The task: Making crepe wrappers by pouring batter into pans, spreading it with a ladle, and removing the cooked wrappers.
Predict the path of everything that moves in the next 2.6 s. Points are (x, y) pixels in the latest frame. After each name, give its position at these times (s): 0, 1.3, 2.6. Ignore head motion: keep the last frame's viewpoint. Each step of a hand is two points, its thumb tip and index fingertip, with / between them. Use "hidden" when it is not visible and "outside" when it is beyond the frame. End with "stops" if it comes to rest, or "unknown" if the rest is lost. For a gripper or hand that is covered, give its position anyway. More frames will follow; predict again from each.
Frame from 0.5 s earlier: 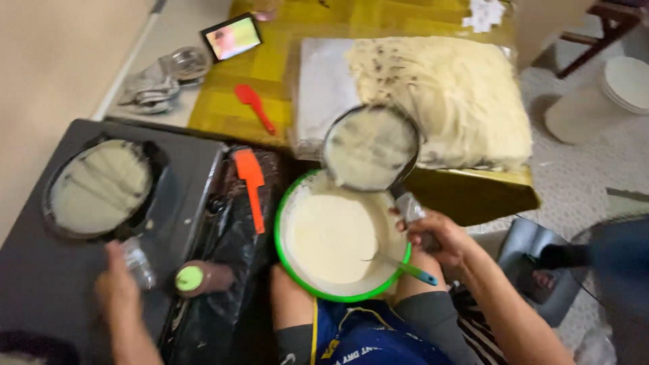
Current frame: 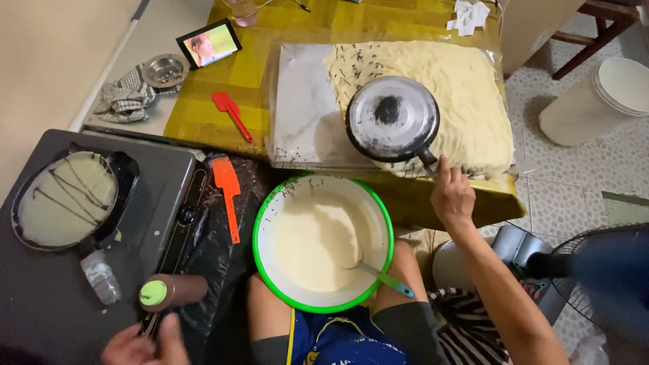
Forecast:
small black frying pan with foil-wrapped handle: (392, 119) (247, 268) (51, 354)
chocolate squeeze bottle with green cap: (174, 291) (290, 287) (184, 280)
left hand: (172, 316)/(135, 332) (268, 358)/outside outside
right hand: (446, 176)/(444, 157) (294, 321)/(298, 267) (182, 317)/(187, 257)

